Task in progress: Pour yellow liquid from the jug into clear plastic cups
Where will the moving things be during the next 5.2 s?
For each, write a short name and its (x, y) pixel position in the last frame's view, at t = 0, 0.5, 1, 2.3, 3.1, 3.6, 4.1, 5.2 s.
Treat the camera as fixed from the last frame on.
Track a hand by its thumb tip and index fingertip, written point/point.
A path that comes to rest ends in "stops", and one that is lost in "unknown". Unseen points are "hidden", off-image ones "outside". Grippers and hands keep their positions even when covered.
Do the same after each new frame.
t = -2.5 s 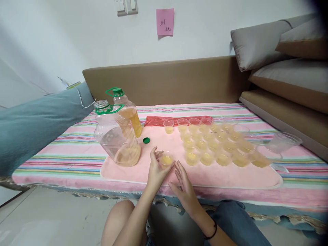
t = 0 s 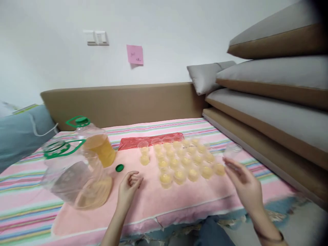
clear plastic cup: (232, 151) (232, 151) (235, 150) (237, 154) (238, 153) (240, 148) (239, 152) (163, 155)
left hand: (143, 177)/(138, 174) (148, 174)/(144, 174) (149, 175)/(145, 174) (149, 176)/(145, 173) (143, 178)/(140, 175) (142, 179)/(139, 175) (139, 179)/(137, 176) (130, 187)/(127, 183)
right hand: (225, 168)/(224, 160) (236, 143)/(238, 140) (233, 142)/(235, 139) (236, 150)/(236, 146) (236, 147)/(237, 143) (238, 143)/(239, 139) (237, 144)/(238, 140) (169, 159)/(163, 142)

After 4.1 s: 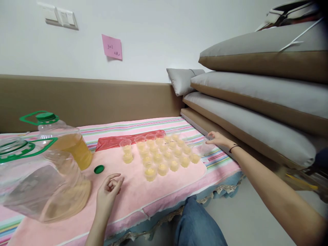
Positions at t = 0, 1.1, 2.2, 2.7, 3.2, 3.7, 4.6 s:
large clear uncapped jug with green handle: (48, 183) (48, 183) (48, 183) (48, 183) (59, 186) (62, 182) (181, 214)
clear plastic cup: (208, 144) (150, 149) (126, 185) (124, 189) stops
left hand: (124, 177)/(120, 175) (114, 187)/(109, 184) (90, 200)/(91, 197) (50, 222)/(53, 218) (19, 226)/(10, 220) outside/(10, 223) (132, 210)/(141, 193)
right hand: (207, 138)/(207, 135) (154, 153)/(148, 138) (128, 193)/(121, 176) (104, 188)/(101, 172) (32, 224)/(72, 162) (31, 212)/(74, 160) (170, 214)/(168, 172)

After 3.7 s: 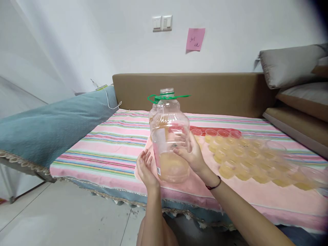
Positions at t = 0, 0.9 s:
large clear uncapped jug with green handle: (170, 139) (309, 227)
left hand: (140, 158)/(144, 152) (233, 185)/(231, 176)
right hand: (174, 148)/(182, 125) (294, 216)/(291, 168)

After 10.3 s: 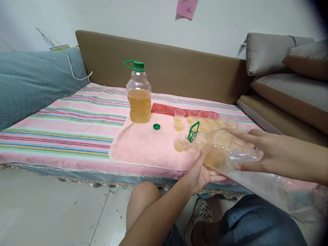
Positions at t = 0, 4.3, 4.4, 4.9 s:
large clear uncapped jug with green handle: (246, 164) hidden (186, 118) (147, 118)
left hand: (202, 150)/(218, 151) (148, 127)/(147, 129) (136, 128)/(136, 129) (115, 129)/(124, 127)

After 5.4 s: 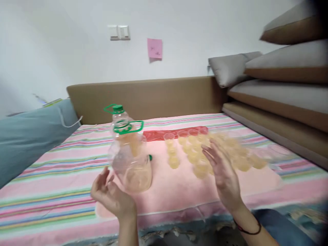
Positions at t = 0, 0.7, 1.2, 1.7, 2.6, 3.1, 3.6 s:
clear plastic cup: hidden (286, 158) (315, 144) (187, 183) (179, 185) (179, 182) (179, 184)
left hand: (111, 179)/(102, 175) (180, 172)/(178, 160) (168, 173)/(167, 168) (148, 185)/(147, 180) (177, 192)/(177, 176) (163, 188)/(165, 176) (144, 190)/(137, 183)
right hand: (217, 181)/(212, 147) (284, 147)/(285, 144) (290, 150)/outside (182, 189)/(190, 165) (177, 187)/(187, 167) (177, 189)/(187, 168) (186, 201)/(194, 178)

